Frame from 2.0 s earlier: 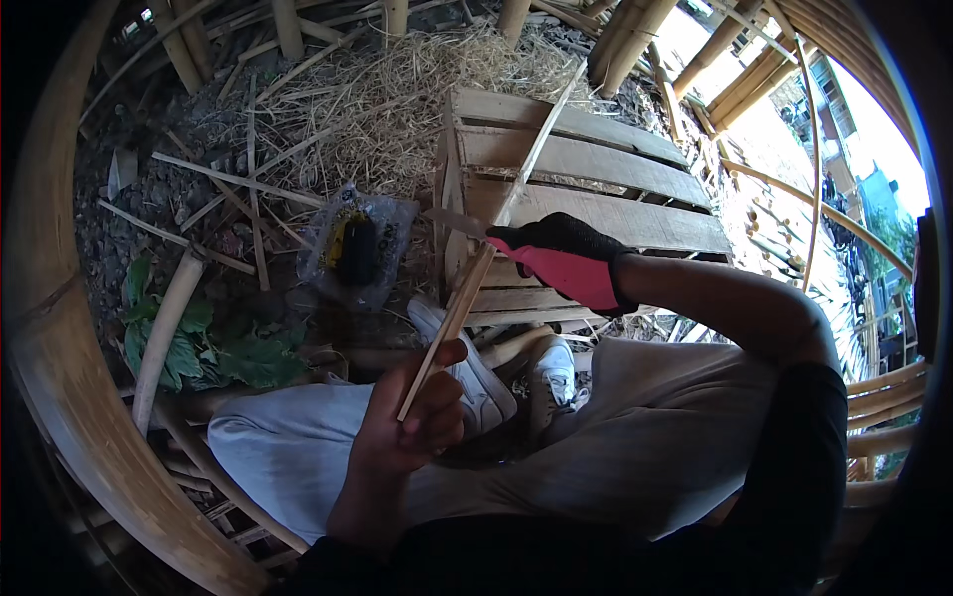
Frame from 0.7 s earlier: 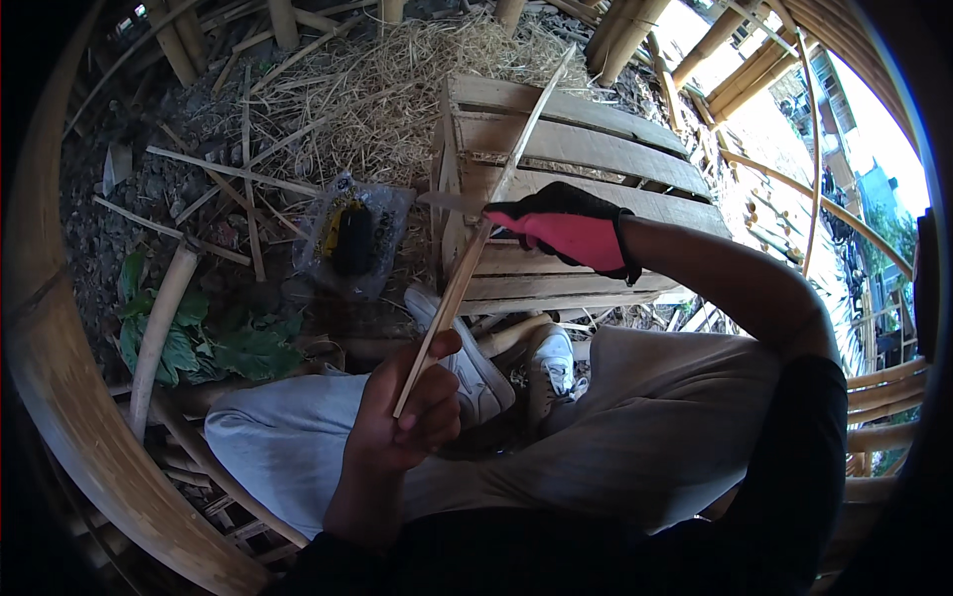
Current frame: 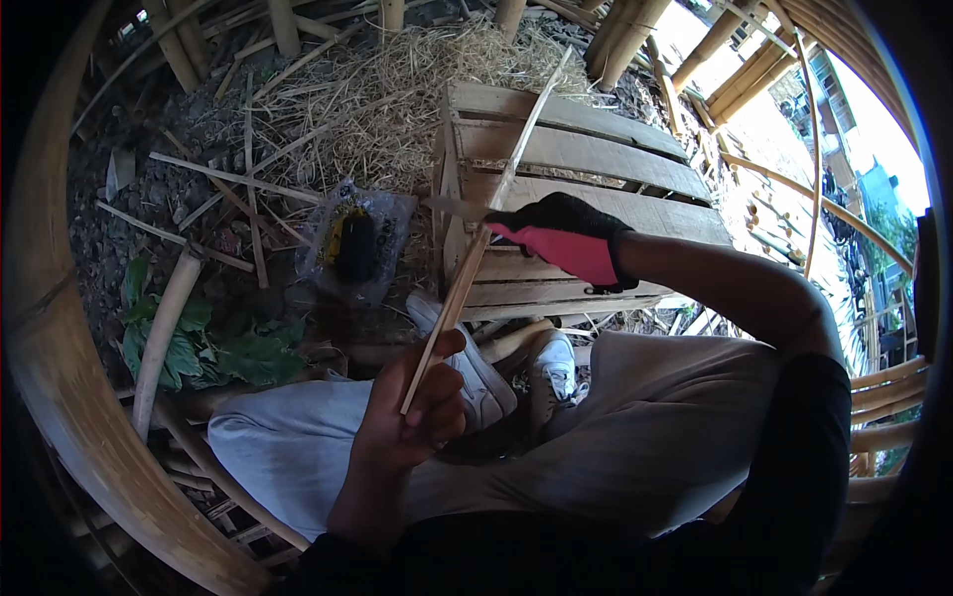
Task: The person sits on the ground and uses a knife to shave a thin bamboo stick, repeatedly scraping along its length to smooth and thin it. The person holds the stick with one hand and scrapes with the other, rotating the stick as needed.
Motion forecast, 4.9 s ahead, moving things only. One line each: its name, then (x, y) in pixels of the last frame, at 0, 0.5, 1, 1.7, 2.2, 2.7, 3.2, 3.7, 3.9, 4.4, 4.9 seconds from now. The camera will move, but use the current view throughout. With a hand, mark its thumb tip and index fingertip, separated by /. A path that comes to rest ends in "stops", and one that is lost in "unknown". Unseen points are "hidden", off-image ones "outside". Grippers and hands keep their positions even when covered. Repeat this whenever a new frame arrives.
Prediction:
knife with pink handle: (478, 215) (461, 239) (472, 215) (448, 263) (473, 226) (462, 235) (476, 219) (463, 223) (471, 212) (471, 198) (458, 231)
left hand: (424, 346)/(437, 347) (422, 351)/(439, 352) (424, 345)/(438, 351) (422, 352)/(448, 349) (416, 340)/(433, 347) (420, 343)/(440, 354) (424, 339)/(442, 364) (418, 332)/(432, 358) (416, 341)/(432, 371) (412, 327)/(426, 358) (411, 327)/(433, 350)
right hand: (497, 230)/(519, 261) (498, 249)/(507, 275) (506, 252)/(501, 262) (498, 277)/(480, 274) (510, 258)/(514, 277) (500, 268)/(504, 289) (512, 247)/(530, 276) (501, 238)/(507, 266) (512, 234)/(527, 261) (501, 215)/(515, 249) (492, 255)/(495, 281)

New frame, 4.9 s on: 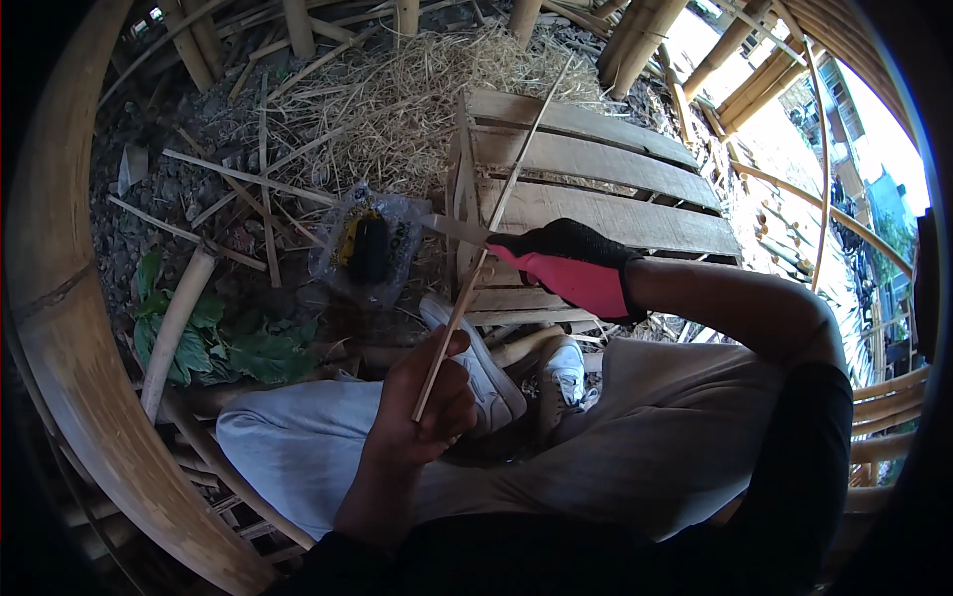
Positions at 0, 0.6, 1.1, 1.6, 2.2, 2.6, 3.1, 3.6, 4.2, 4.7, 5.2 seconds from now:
thin bamboo strip: (488, 241) (492, 242) (504, 229) (522, 181) (519, 285) (511, 260) (526, 308) (565, 308) (519, 278) (510, 292) (512, 289)
knife with pink handle: (476, 235) (489, 198) (487, 217) (558, 234) (632, 271) (629, 234) (591, 275) (609, 295) (613, 214) (534, 255) (552, 212)
left hand: (428, 328)/(450, 352) (426, 332)/(474, 338) (512, 354)/(526, 360) (433, 319)/(429, 306) (469, 329)/(455, 280) (441, 309)/(444, 273) (517, 375)/(487, 319) (607, 295)/(594, 284) (495, 289)/(509, 318) (500, 309)/(495, 339) (497, 306)/(503, 336)
right hand: (509, 260)/(512, 286) (519, 225)/(518, 261) (493, 261)/(486, 263) (580, 252)/(591, 243) (657, 238)/(654, 227) (659, 207)/(651, 186) (614, 234)/(598, 217) (634, 264)/(620, 246) (608, 239)/(612, 213) (548, 266)/(573, 259) (567, 230)/(592, 227)

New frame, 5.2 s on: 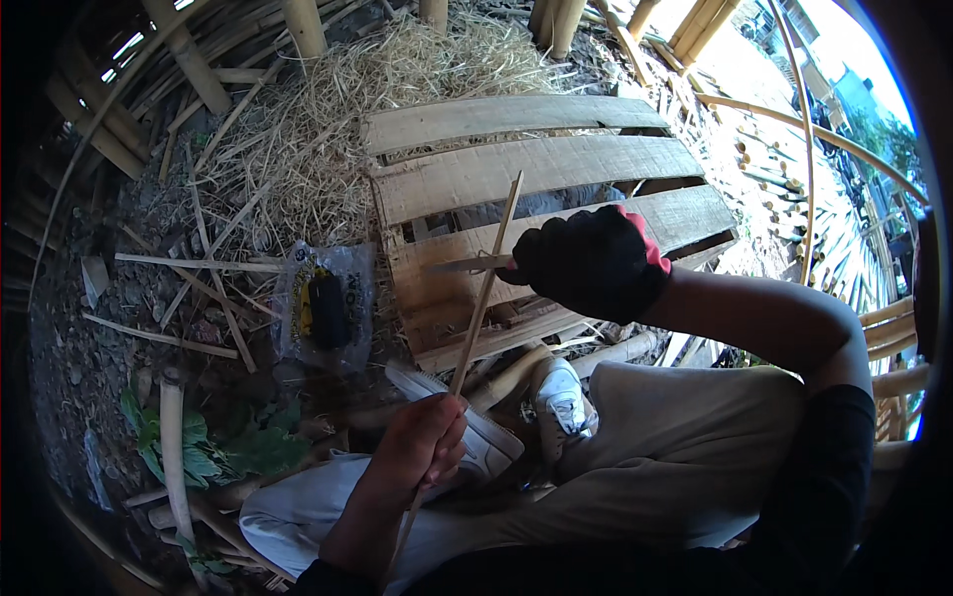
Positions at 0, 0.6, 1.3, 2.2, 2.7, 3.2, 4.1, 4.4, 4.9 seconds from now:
thin bamboo strip: (462, 370) (462, 361) (432, 339) (454, 355) (462, 355) (466, 356) (446, 348) (453, 351) (472, 361)
knife with pink handle: (488, 264) (491, 237) (547, 100) (471, 277) (512, 190) (514, 192) (484, 240) (472, 301) (487, 285)
left hand: (448, 398)/(464, 423) (439, 402)/(453, 430) (406, 395)/(432, 418) (445, 375)/(458, 402) (449, 374)/(463, 399) (447, 379)/(464, 403) (424, 377)/(446, 397) (442, 369)/(459, 390) (467, 383)/(469, 410)
right hand: (512, 282)/(543, 268) (520, 236)/(552, 225) (570, 138)/(570, 129) (503, 273)/(534, 264) (524, 212)/(552, 204) (530, 225)/(554, 212) (514, 236)/(529, 221) (502, 305)/(523, 287) (531, 266)/(535, 252)

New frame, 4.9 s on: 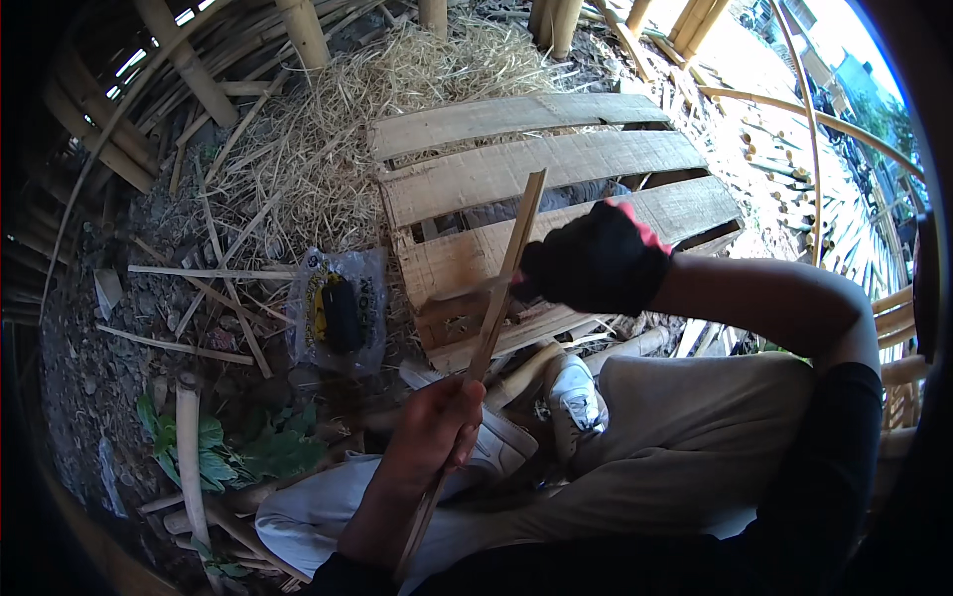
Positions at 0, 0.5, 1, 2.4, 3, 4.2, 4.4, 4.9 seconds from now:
thin bamboo strip: (481, 358) (467, 345) (467, 348) (447, 303) (448, 302) (465, 329) stops
knife with pink handle: (494, 283) (468, 288) (465, 325) (466, 288) (467, 310) (462, 313) (465, 313) (476, 323)
left hand: (477, 378)/(480, 406) (462, 385)/(465, 398) (447, 377)/(470, 388) (423, 361)/(452, 384) (423, 367)/(471, 387) (436, 363)/(459, 391) (427, 370)/(458, 389) (435, 370)/(463, 392)
right hand: (537, 262)/(540, 249) (504, 302)/(496, 258) (512, 278)/(486, 273) (489, 297)/(514, 274) (495, 315)/(515, 291) (492, 317)/(502, 299) (494, 321)/(515, 296) (503, 326)/(516, 306)

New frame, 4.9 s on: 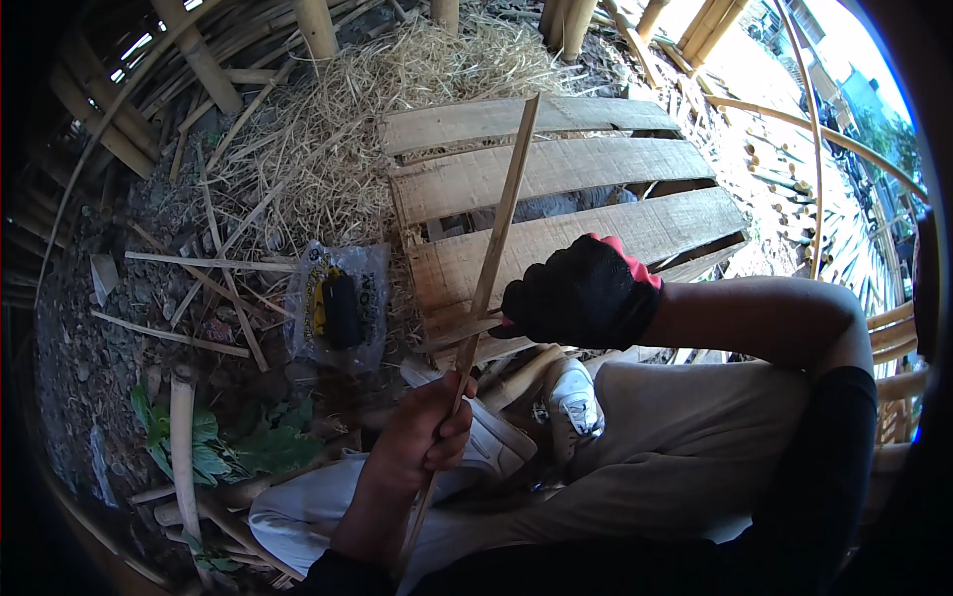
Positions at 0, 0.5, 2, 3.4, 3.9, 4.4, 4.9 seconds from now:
thin bamboo strip: (472, 331) (473, 325) (485, 338) (486, 336) (494, 335) (484, 326) (474, 317)
knife with pink handle: (485, 325) (483, 302) (516, 272) (527, 236) (573, 130) (549, 155) (647, 89)
left hand: (442, 372)/(469, 394) (441, 372)/(466, 395) (458, 372)/(482, 395) stops
right hand: (513, 329)/(526, 309) (517, 292)/(539, 275) (543, 275)/(569, 251) (557, 222)/(578, 206) (581, 149)/(607, 139) (577, 153)/(600, 142) (650, 101)/(657, 107)

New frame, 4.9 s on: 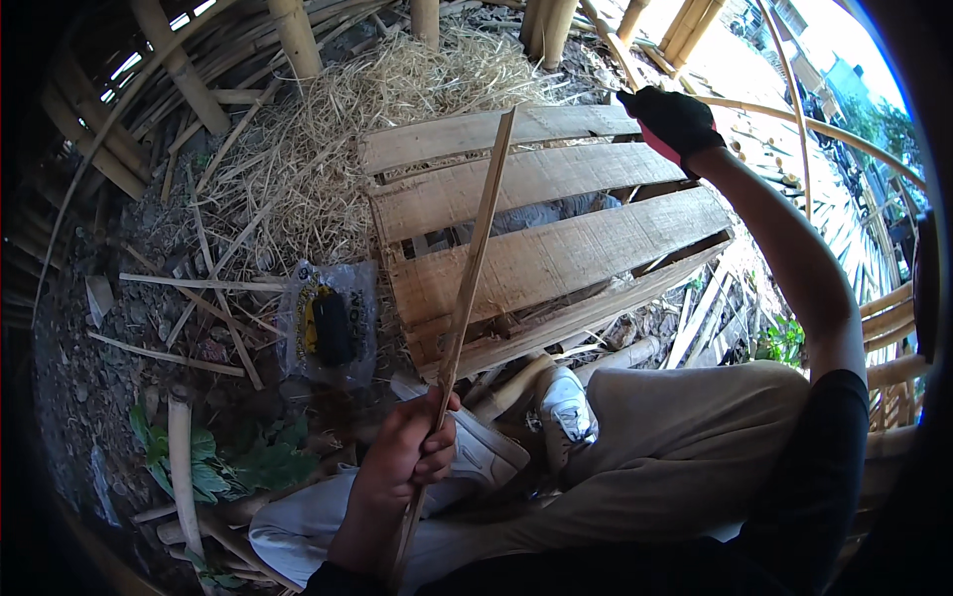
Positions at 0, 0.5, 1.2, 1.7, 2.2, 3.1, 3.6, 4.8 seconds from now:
thin bamboo strip: (457, 331) (457, 337) (459, 342) (447, 337) (470, 355) (407, 321) (395, 316) (405, 323)
knife with pink handle: (624, 94) (467, 330) (488, 308) (468, 316) (541, 129) (497, 181) (513, 212) (512, 215)
left hand: (426, 390)/(452, 409) (430, 387)/(456, 406) (434, 379)/(459, 401) (421, 378)/(447, 398) (439, 388)/(464, 408) (384, 379)/(408, 394) (371, 374)/(398, 392) (383, 373)/(408, 389)
right hand: (627, 106)/(635, 111) (498, 337)/(517, 316) (506, 309)/(536, 280) (497, 320)/(517, 299) (550, 156)/(576, 149) (531, 206)/(520, 199) (536, 218)/(549, 222) (538, 187)/(557, 191)

